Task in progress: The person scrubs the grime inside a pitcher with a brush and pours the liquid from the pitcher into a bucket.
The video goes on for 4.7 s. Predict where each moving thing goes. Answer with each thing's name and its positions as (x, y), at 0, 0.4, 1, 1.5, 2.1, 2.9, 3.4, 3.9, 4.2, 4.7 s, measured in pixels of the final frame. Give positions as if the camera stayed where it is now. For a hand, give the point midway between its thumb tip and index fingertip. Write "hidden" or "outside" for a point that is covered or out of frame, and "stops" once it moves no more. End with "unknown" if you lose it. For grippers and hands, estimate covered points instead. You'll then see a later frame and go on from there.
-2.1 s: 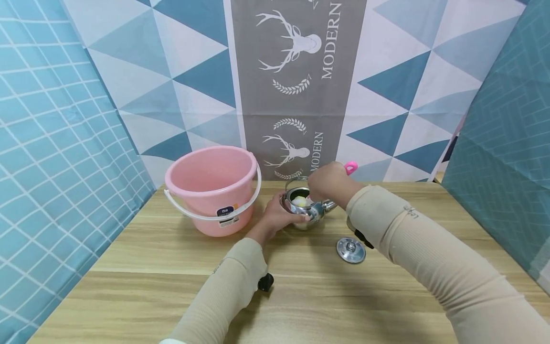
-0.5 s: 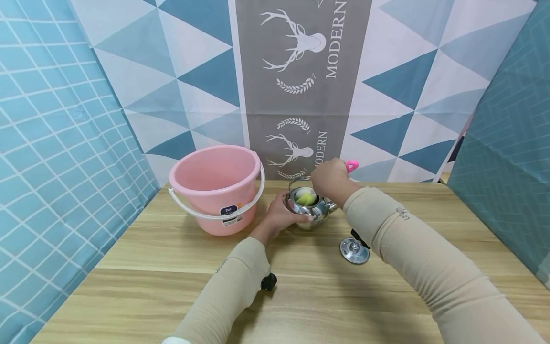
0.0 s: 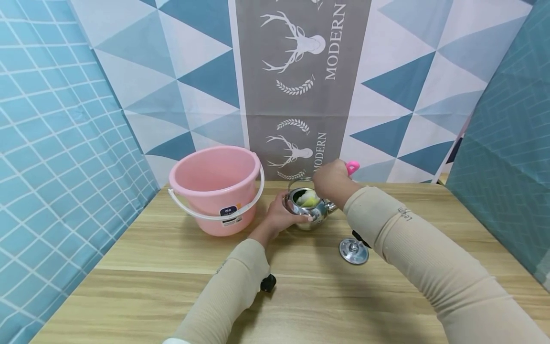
right hand: (324, 191) (320, 197) (314, 198) (315, 194) (319, 195) (328, 200) (327, 198) (326, 196) (323, 192) (324, 190)

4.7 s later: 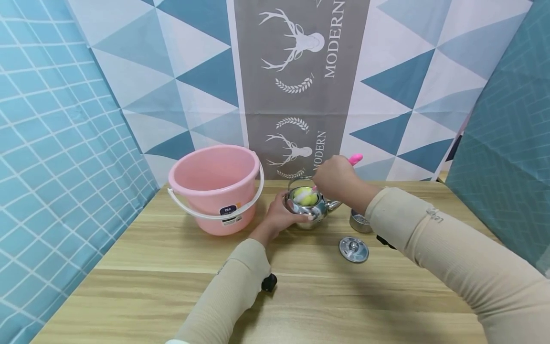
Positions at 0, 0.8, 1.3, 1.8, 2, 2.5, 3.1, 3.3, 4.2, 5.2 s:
yellow sponge brush with pink handle: (327, 181) (335, 178) (344, 177) (350, 178) (353, 177) (360, 177) (365, 184) (366, 185) (369, 192) (361, 207)
right hand: (324, 189) (334, 186) (341, 187) (349, 188) (353, 186) (356, 186) (362, 193) (363, 194) (368, 201) (365, 218)

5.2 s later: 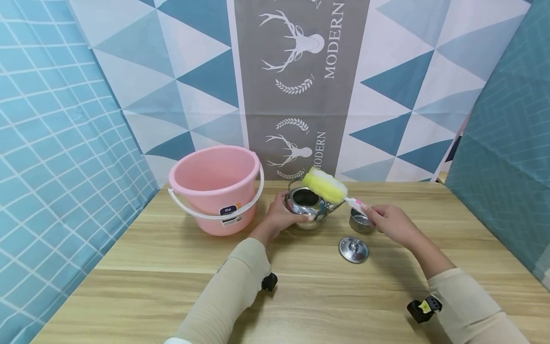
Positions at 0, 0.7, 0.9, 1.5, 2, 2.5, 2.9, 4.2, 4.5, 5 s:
yellow sponge brush with pink handle: (361, 207) (387, 210) (398, 211) (422, 220) (424, 225) (421, 229) (419, 232) (423, 239) stops
right hand: (365, 218) (388, 218) (398, 219) (425, 231) (427, 235) (425, 239) (424, 241) (427, 248) (428, 240) (397, 228)

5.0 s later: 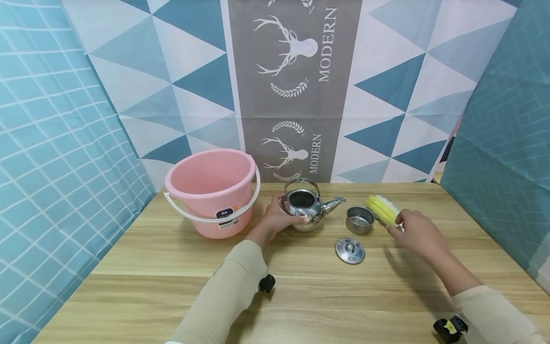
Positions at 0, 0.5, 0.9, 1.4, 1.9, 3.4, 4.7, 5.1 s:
stainless steel teapot: (302, 209) (303, 209) (303, 209) (303, 209) (302, 209) (305, 204) (286, 164) (273, 157)
left hand: (292, 207) (293, 206) (287, 200) (281, 195) (285, 199) (283, 189) (262, 150) (245, 140)
right hand: (392, 228) (346, 223) (334, 217) (330, 207) (316, 205) (321, 197) (305, 152) (301, 138)

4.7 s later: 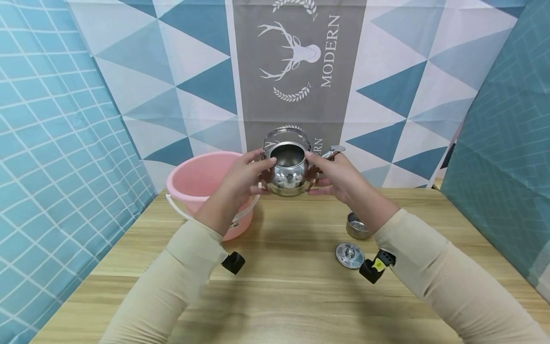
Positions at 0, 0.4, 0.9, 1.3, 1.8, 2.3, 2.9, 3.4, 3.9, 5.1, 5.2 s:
stainless steel teapot: (288, 167) (275, 161) (263, 156) (254, 151) (248, 146) (241, 140) (234, 138) (229, 135) (224, 132) (219, 133) (219, 133)
left hand: (264, 153) (248, 143) (233, 139) (226, 140) (218, 133) (213, 126) (208, 128) (203, 134) (197, 135) (194, 141) (194, 140)
right hand: (307, 156) (303, 141) (290, 137) (279, 132) (268, 130) (258, 132) (254, 128) (243, 130) (239, 131) stops

